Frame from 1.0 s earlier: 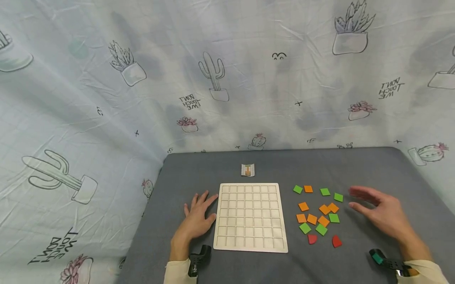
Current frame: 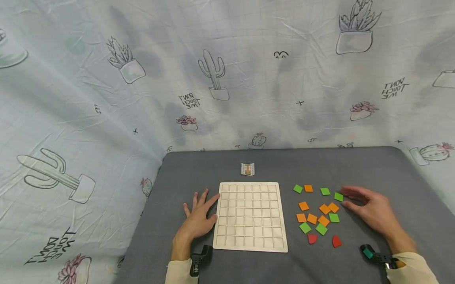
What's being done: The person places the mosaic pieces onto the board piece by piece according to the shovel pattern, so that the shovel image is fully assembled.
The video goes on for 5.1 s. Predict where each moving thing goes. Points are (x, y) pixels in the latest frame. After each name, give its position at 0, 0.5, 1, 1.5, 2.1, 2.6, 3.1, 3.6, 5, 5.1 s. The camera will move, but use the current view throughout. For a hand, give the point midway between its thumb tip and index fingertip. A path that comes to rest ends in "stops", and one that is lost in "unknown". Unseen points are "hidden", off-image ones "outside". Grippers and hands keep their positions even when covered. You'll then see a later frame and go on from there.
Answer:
green square tile: (338, 196) (339, 197) (343, 195) (323, 189) (284, 174) (258, 172) (246, 179) (243, 185) (240, 188) (240, 188)
right hand: (342, 198) (342, 197) (348, 193) (326, 189) (287, 173) (260, 171) (246, 178) (242, 184) (243, 190) (246, 191)

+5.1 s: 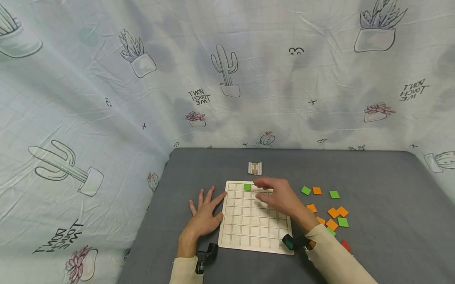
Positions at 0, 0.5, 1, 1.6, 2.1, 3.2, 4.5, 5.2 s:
green square tile: (343, 222) (343, 222) (343, 222) (343, 222) (343, 222) (343, 222) (333, 208) (303, 183)
right hand: (253, 191) (283, 203) (330, 219) (355, 226) (351, 226) (345, 224) (337, 209) (306, 185)

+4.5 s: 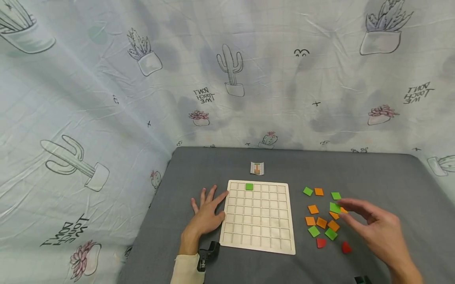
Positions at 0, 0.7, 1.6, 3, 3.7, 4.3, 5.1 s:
green square tile: (335, 208) (306, 184) (274, 179) (257, 186) stops
right hand: (339, 210) (309, 185) (277, 179) (257, 187) (256, 187) (262, 187) (313, 201)

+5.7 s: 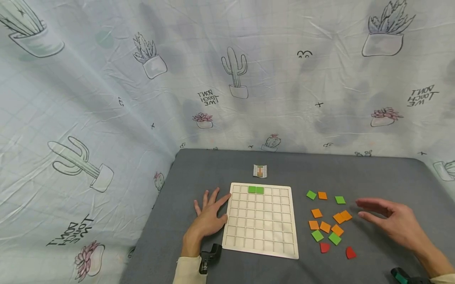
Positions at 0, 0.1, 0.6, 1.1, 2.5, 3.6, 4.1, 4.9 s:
green square tile: (340, 200) (340, 200) (340, 200) (340, 200) (343, 199) (328, 196) (308, 186) (280, 187)
right hand: (357, 209) (357, 209) (349, 204) (345, 200) (346, 200) (332, 198) (312, 187) (281, 188)

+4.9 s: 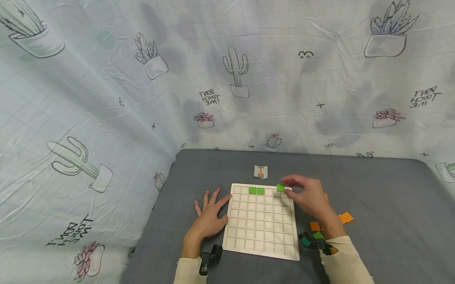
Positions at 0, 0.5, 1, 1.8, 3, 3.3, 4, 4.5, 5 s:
green square tile: (281, 188) (271, 192) stops
right hand: (282, 188) (272, 191) (268, 191) (274, 193) (358, 223) (363, 226) (357, 226) (352, 220) (348, 217)

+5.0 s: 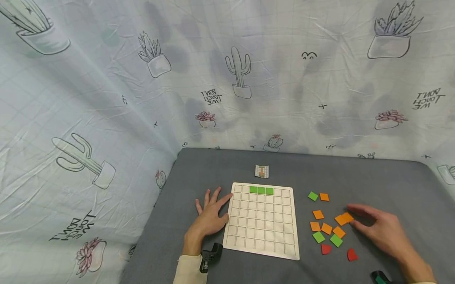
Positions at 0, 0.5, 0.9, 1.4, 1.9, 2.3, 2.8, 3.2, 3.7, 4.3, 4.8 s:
orange square tile: (348, 217) (348, 217) (350, 217) (352, 217) (342, 208) (314, 197) (284, 190) (271, 192) (264, 196) stops
right hand: (349, 218) (347, 218) (350, 218) (355, 217) (344, 210) (315, 199) (286, 191) (271, 192) (263, 197) (259, 199) (259, 199)

